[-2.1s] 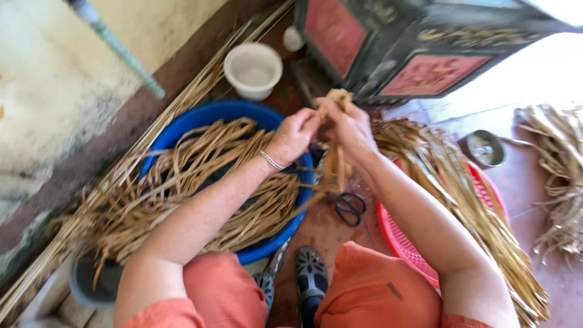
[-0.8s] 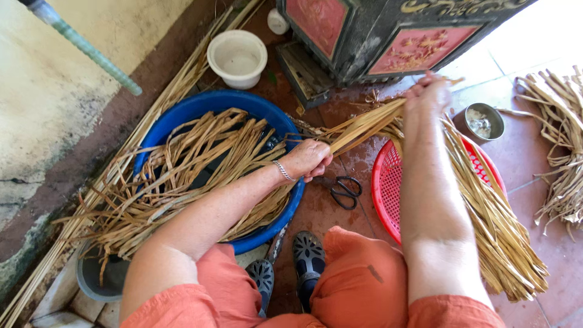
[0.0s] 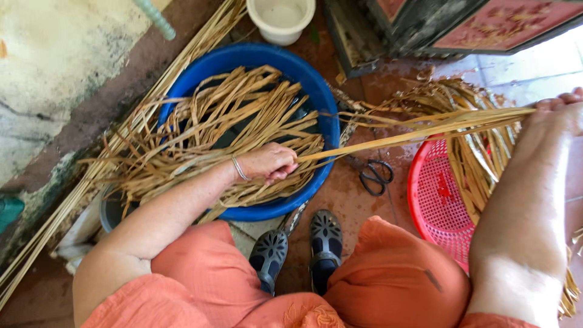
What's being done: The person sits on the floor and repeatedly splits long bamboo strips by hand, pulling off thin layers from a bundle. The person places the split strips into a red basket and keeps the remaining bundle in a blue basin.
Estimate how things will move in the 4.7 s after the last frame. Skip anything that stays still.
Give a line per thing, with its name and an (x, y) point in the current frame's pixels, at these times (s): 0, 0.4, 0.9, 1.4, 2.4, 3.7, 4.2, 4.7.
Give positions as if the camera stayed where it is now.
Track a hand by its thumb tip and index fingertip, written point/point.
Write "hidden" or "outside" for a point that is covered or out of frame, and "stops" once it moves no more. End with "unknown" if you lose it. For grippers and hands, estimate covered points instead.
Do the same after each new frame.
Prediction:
bundle of tan bamboo strips: (419, 134) (425, 120) (432, 104) (373, 115) (392, 86) (420, 141) (414, 139) (429, 103)
left hand: (292, 160)/(284, 172) (272, 176)/(275, 177) (283, 151)/(280, 145) (317, 97)/(318, 99) (376, 88)/(373, 106) (303, 162)/(295, 171) (277, 161)/(271, 172) (275, 162)/(284, 157)

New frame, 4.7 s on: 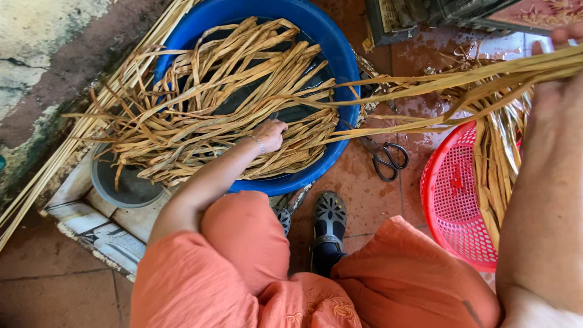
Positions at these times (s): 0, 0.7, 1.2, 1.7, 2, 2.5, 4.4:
bundle of tan bamboo strips: (465, 84) (419, 103) (419, 88) (411, 83) (447, 56) (463, 81) (352, 16)
left hand: (282, 132)/(291, 128) (293, 79)/(297, 82) (377, 54)/(385, 55) (419, 35)/(413, 61) (414, 68)/(405, 93) (375, 105)/(364, 123) (244, 47)/(231, 39)
right hand: outside (472, 6)/(451, 19) (432, 7)/(433, 8) outside/(441, 4) outside (581, 27)/(575, 25) outside

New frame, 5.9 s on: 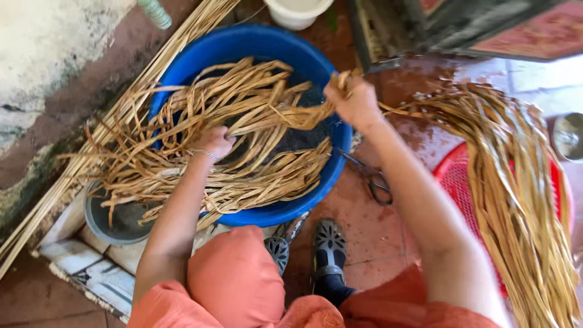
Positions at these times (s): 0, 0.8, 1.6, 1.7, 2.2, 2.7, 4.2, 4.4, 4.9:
bundle of tan bamboo strips: (282, 117) (309, 131) (497, 227) (494, 220) hidden hidden hidden hidden hidden
small bunch of tan bamboo strips: hidden hidden hidden hidden hidden hidden (338, 128) (359, 111) (378, 124)
left hand: (235, 136)/(229, 133) (246, 131)/(242, 112) (359, 177)/(376, 167) (331, 166)/(342, 155) (292, 150)/(297, 140) (271, 160)/(274, 155) (330, 138)/(334, 140) (359, 114)/(357, 128) (372, 125)/(362, 147)
right hand: (322, 87)/(329, 84) (409, 149)/(399, 142) outside outside outside (417, 198)/(421, 199) (350, 119)/(339, 116) (370, 103)/(347, 102) (429, 80)/(421, 81)

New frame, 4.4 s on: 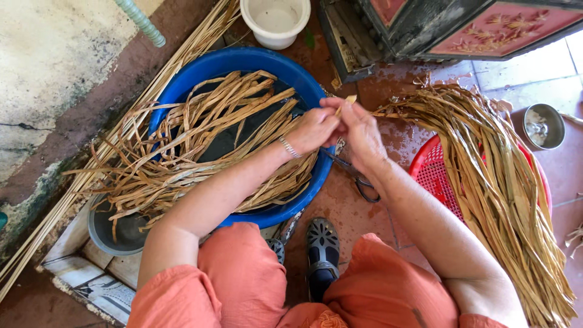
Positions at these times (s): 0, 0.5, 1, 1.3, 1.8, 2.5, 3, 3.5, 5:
small bunch of tan bamboo strips: (339, 111) (359, 122) (374, 136) (381, 144) (390, 159) (347, 159) (334, 171) (332, 179) (388, 107)
left hand: (340, 115)/(341, 128) (353, 123)/(346, 144) (342, 148)/(336, 164) (336, 159)/(329, 174) (305, 172)/(298, 185) (234, 186)/(231, 187) (276, 165)/(277, 158) (294, 144)/(296, 145) (393, 102)/(386, 116)
right hand: (347, 102)/(327, 104) (400, 80)/(392, 81) (455, 88)/(448, 81) (497, 102)/(486, 89) (537, 124)/(526, 114) (449, 99)/(435, 103) (387, 123)/(373, 126) (346, 129)/(332, 137) (424, 59)/(428, 57)

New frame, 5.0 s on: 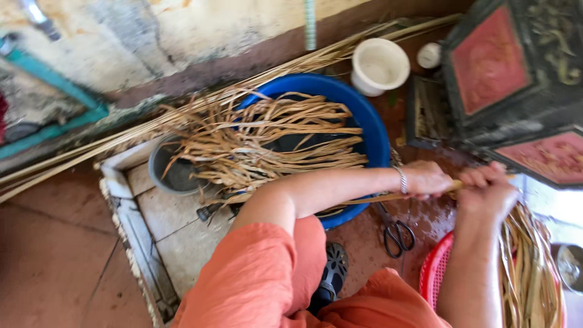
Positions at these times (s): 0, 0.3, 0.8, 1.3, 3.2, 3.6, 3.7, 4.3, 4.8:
small bunch of tan bamboo strips: (442, 189) (450, 199) (438, 214) (436, 225) hidden (436, 215) (434, 212) (457, 219) (431, 168)
left hand: (449, 185)/(437, 195) (436, 199)/(424, 200) (403, 214)/(395, 215) (390, 214)/(375, 224) (313, 208)/(320, 192) (300, 198)/(298, 197) (294, 185)/(291, 186) (335, 122)/(332, 120) (433, 116)/(434, 117)
right hand: (489, 165)/(494, 164) (520, 188)/(519, 187) (554, 223)/(545, 215) (569, 253)/(567, 242) unknown

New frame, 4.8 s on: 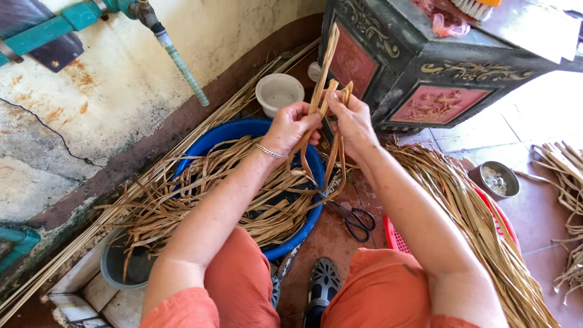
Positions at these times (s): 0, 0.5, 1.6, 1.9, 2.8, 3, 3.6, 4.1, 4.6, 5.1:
small bunch of tan bamboo strips: (337, 150) (335, 150) (380, 143) (385, 147) (386, 174) (389, 173) (367, 164) (345, 158) (345, 147) (380, 146)
left hand: (317, 113)/(320, 114) (315, 128)/(319, 124) (361, 154)/(358, 173) (355, 166)/(352, 183) (323, 193)/(315, 208) (316, 196)/(308, 209) (299, 144)/(298, 144) (323, 130)/(329, 138) (340, 136)/(343, 150) (357, 161)/(354, 174)
right hand: (333, 94)/(324, 94) (339, 104)/(333, 105) (435, 94)/(428, 91) (463, 103)/(452, 94) (518, 148)/(508, 135) (524, 146)/(513, 135) (390, 93)/(392, 94) (330, 113)/(328, 113) (367, 94)/(359, 97) (446, 88)/(440, 85)

